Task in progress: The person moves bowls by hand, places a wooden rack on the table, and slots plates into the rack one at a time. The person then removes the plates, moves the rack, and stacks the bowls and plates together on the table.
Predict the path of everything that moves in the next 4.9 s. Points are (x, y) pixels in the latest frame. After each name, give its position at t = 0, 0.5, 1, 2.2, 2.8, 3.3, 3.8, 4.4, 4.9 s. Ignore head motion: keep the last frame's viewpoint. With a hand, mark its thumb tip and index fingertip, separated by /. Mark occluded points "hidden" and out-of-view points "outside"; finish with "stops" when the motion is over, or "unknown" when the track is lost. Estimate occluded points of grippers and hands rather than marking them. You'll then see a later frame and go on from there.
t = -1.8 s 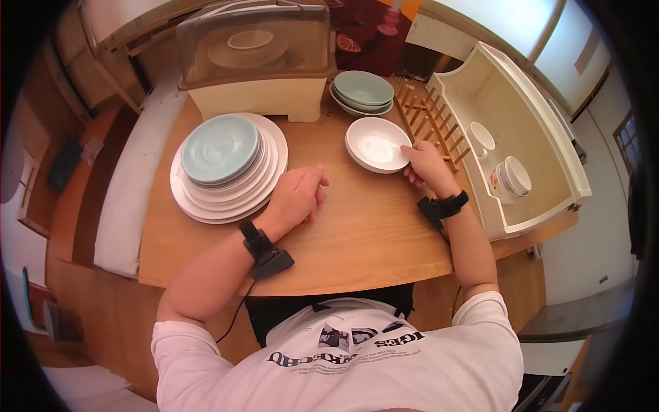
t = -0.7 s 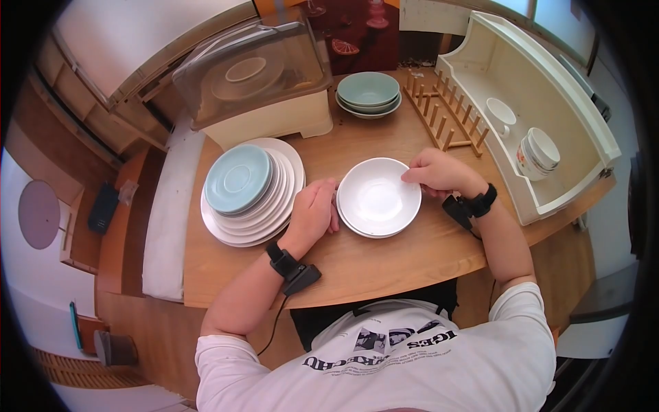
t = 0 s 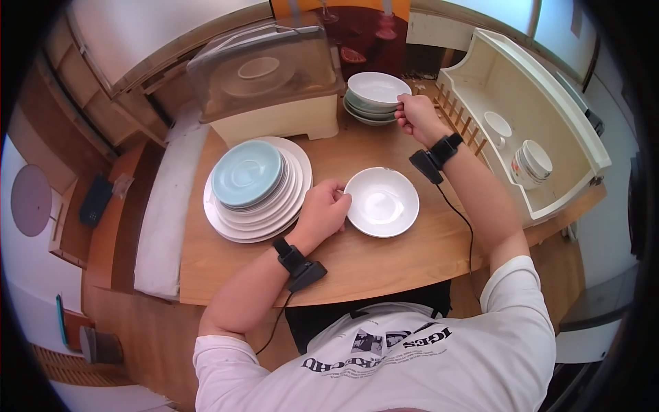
white bowl with chipped rim: (381, 202) (382, 202) (380, 205) (376, 89) stops
wooden plate rack: (456, 118) (456, 118) (456, 118) (456, 118) (456, 118) (447, 127) (424, 184) (401, 178) (375, 169)
left hand: (350, 196)/(349, 193) (348, 197)/(349, 193) (349, 195)/(349, 195) (343, 178)/(351, 195) (345, 180)/(352, 197) (349, 182)/(354, 199) (354, 188)/(344, 171) (354, 188)/(340, 161) (342, 184)/(343, 174)
right hand: (399, 98)/(398, 106) (398, 95)/(400, 115) (403, 187)/(421, 198) (393, 94)/(392, 105) (397, 120)/(402, 130) (451, 147)/(458, 151) (421, 170)/(418, 140) (408, 201)/(435, 183) (393, 174)/(417, 171)

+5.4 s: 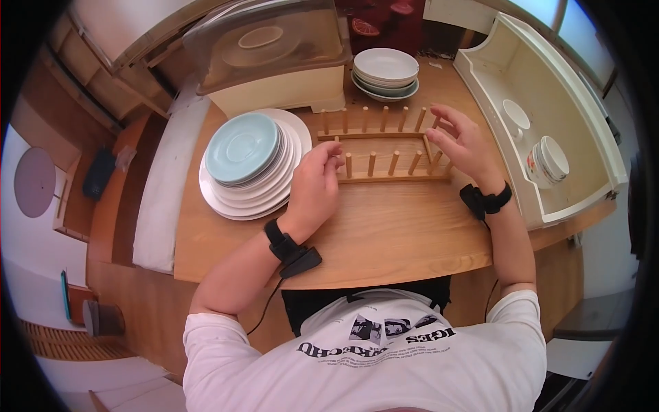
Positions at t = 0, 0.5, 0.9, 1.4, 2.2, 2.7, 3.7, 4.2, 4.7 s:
wooden plate rack: (383, 148) (394, 145) (452, 132) (453, 112) (454, 112) (454, 112) (451, 110) (419, 141) (399, 153)
left hand: (330, 160)/(338, 146) (337, 160)/(336, 144) (353, 169)/(348, 157) (352, 168)/(351, 162) (354, 169)/(353, 163) (354, 169)/(354, 164) (352, 173)/(352, 165) (368, 187)/(339, 130) (351, 172)/(353, 165)
right hand: (430, 130)/(435, 111) (448, 154)/(441, 148) (480, 117)/(489, 124) (451, 140)/(461, 138) (534, 152)/(546, 158) (540, 159)/(548, 157) (462, 132)/(464, 127) (387, 166)/(391, 150) (433, 92)/(440, 91)

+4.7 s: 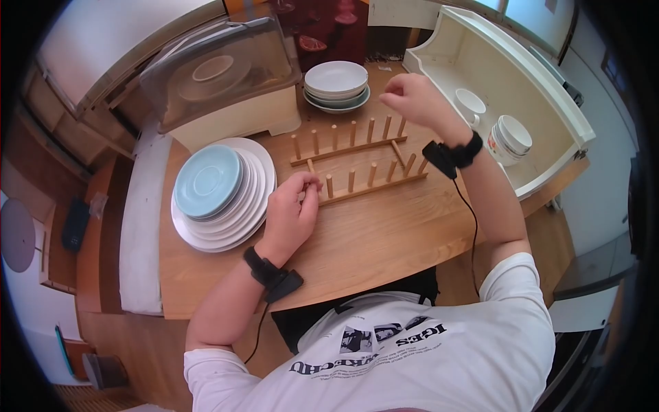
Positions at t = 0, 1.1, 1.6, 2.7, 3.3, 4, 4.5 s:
white bowl: (336, 83) (336, 83) (336, 83) (336, 83) (334, 83) (340, 77) (345, 126)
white bowl with chipped rim: (336, 77) (336, 77) (336, 77) (336, 77) (334, 77) (342, 71) (348, 119)
pale green bowl: (337, 97) (337, 97) (337, 97) (337, 97) (334, 97) (337, 91) (339, 145)
pale green bowl: hidden hidden hidden hidden (333, 103) (336, 99) (336, 153)
wooden plate rack: (358, 162) (346, 162) (393, 148) (409, 96) (418, 97) stops
left hand: (315, 188)/(317, 181) (306, 200)/(305, 171) (342, 232)/(358, 194) (340, 212)/(344, 194) (339, 210)/(343, 195) (337, 206)/(342, 195) (305, 171)/(302, 153)
right hand: (383, 96)/(390, 94) (398, 156)/(405, 147) (392, 174)/(406, 166) (401, 102)/(405, 102) (354, 82)/(352, 85) (364, 83)/(362, 86) (380, 129)/(381, 140)

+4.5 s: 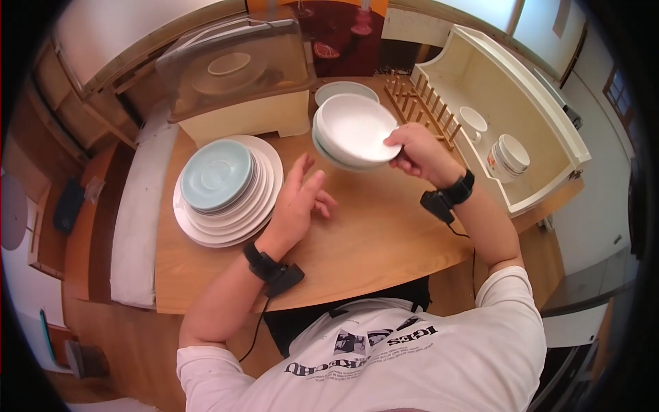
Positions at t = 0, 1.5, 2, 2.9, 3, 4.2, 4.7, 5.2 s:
white bowl: (355, 133) (343, 192) (340, 196) (351, 199) (356, 199) (381, 145) stops
white bowl with chipped rim: (359, 127) (383, 135) (382, 146) (380, 152) stops
pale green bowl: (348, 150) hidden hidden hidden (345, 211) (350, 204) stops
pale green bowl: (345, 158) hidden hidden hidden hidden hidden hidden (351, 211)
left hand: (316, 172)/(312, 156) (309, 179)/(316, 161) (308, 193)/(315, 167) (310, 174)/(321, 169) (311, 174)/(323, 168) (314, 190)/(323, 176) stops
right hand: (389, 138)/(389, 150) (415, 138)/(428, 156) (407, 147)/(417, 160) (383, 186)/(402, 199) (386, 184)/(404, 196) (405, 146)/(419, 162) (399, 146)/(421, 166) (381, 192)/(401, 204)

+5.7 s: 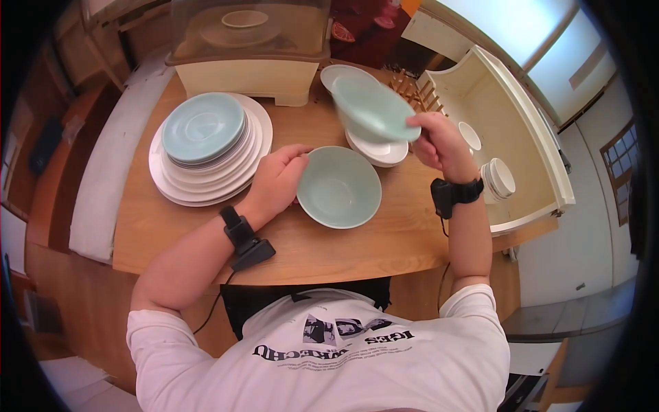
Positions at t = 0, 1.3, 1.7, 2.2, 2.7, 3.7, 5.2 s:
white bowl: (379, 147) (379, 147) (379, 147) (379, 147) (379, 147) (376, 136) (357, 74)
white bowl with chipped rim: (378, 153) (378, 153) (378, 153) (378, 153) (378, 153) (375, 143) (337, 169)
pale green bowl: (375, 108) (351, 78) (346, 81) stops
pale green bowl: (339, 186) (336, 186) (342, 185) (381, 99) (354, 69) (351, 79) (351, 79)
left hand: (305, 157)/(317, 156) (305, 165)/(316, 161) (305, 166)/(318, 164) (297, 148)/(313, 159) (302, 152)/(313, 165) (305, 154)/(313, 169) (303, 170)/(306, 159)
right hand: (409, 119)/(423, 138) (374, 87)/(386, 109) (369, 190)/(386, 207) (412, 122)/(421, 140) (375, 81)/(376, 88) (403, 138)/(420, 154) (379, 83)/(381, 90)

